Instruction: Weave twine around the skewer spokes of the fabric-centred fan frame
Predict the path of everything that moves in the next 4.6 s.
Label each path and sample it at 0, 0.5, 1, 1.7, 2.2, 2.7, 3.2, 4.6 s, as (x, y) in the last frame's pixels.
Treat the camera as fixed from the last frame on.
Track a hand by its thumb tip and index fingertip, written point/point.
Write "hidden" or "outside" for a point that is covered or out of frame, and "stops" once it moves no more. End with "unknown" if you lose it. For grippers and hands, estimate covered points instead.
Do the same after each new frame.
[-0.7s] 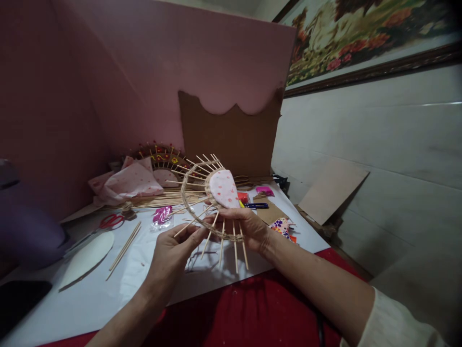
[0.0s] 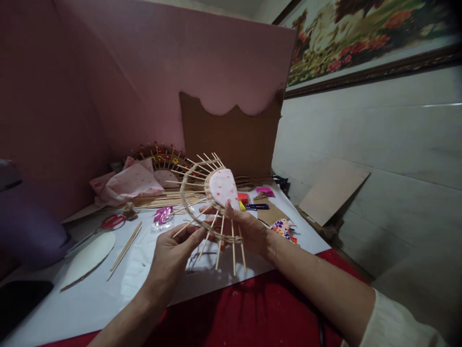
jute twine strand: (202, 254) (202, 253) (201, 254) (199, 254) (198, 248) stops
left hand: (209, 228)/(204, 243) (211, 230)/(205, 243) (208, 230)/(204, 238) (206, 227)/(201, 239) (195, 220)/(183, 239) (198, 224)/(192, 238) (195, 222)/(196, 231) (195, 221)/(195, 227)
right hand: (227, 202)/(204, 212) (221, 209)/(206, 212) (221, 211)/(207, 212) (225, 212)/(208, 212) stops

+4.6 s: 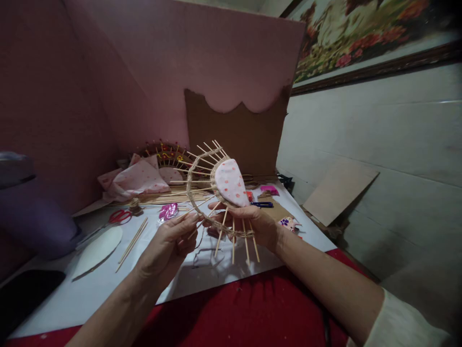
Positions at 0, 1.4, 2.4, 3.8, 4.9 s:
jute twine strand: (201, 240) (201, 240) (201, 238) (202, 249) (199, 250)
left hand: (200, 217)/(201, 223) (202, 215)/(201, 225) (202, 216)/(199, 227) (203, 219)/(205, 221) (192, 214)/(194, 205)

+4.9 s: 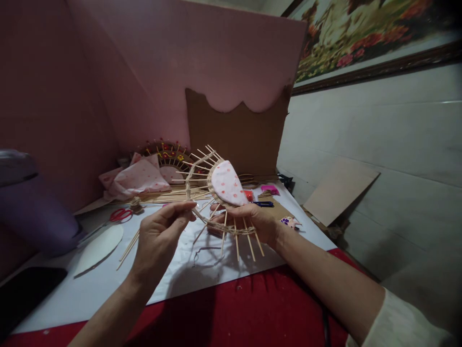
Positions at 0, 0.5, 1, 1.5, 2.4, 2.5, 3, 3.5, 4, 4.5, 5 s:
left hand: (192, 213)/(194, 204) (190, 210)/(188, 206) (194, 210)/(190, 209) (195, 209)/(195, 213) (193, 207)/(193, 215) (193, 208)/(192, 216) (191, 207)/(187, 218) (190, 207)/(186, 218) (190, 207)/(184, 221) stops
right hand: (227, 210)/(213, 210) (230, 209)/(213, 208) (232, 207)/(213, 207) (233, 210)/(212, 208) (229, 213)/(210, 213) (229, 211)/(210, 214) (228, 199)/(212, 205) stops

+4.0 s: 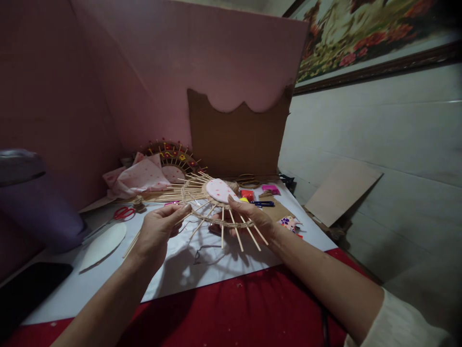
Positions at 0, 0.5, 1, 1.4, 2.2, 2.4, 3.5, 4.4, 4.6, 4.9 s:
left hand: (191, 206)/(185, 219) (192, 205)/(185, 219) (192, 206)/(186, 219) (193, 205)/(191, 214) (200, 216)/(199, 215) (200, 216)/(197, 222) (184, 207)/(183, 209) (186, 208)/(189, 202) (185, 208)/(188, 206) (186, 210)/(187, 207)
right hand: (227, 197)/(216, 206) (227, 198)/(218, 209) (226, 197)/(218, 209) (230, 196)/(215, 205) (234, 198)/(222, 207) (236, 199)/(226, 208) (241, 201)/(228, 213) (236, 200)/(228, 203) (234, 203)/(228, 207) (235, 208)/(221, 206)

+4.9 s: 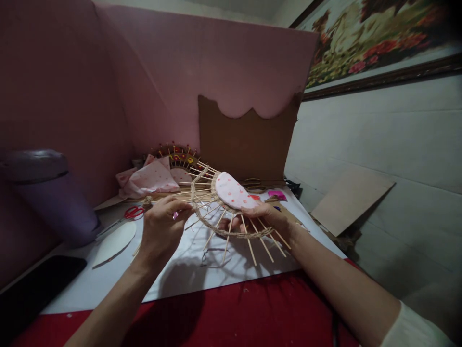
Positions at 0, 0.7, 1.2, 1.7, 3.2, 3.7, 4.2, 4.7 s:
left hand: (197, 212)/(198, 208) (197, 211)/(193, 209) (199, 210)/(192, 213) (208, 214)/(208, 201) (208, 214)/(216, 205) (213, 223)/(215, 209) (213, 224)/(216, 206) (211, 215)/(213, 217)
right hand: (244, 212)/(229, 209) (250, 208)/(235, 210) (246, 204)/(235, 210) (247, 201)/(235, 202) unknown

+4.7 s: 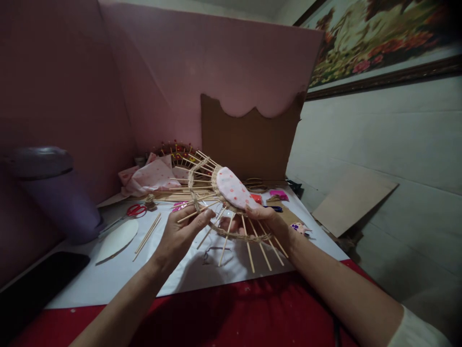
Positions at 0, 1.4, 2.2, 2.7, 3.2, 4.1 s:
skewer fan frame with pink fabric centre: (228, 199) (227, 201) (227, 200) (225, 201) (223, 202) (210, 194)
left hand: (213, 213)/(216, 215) (210, 211)/(213, 212) (206, 205)/(213, 202) (208, 207)/(214, 203) (210, 209)/(215, 206) (199, 199)/(200, 198)

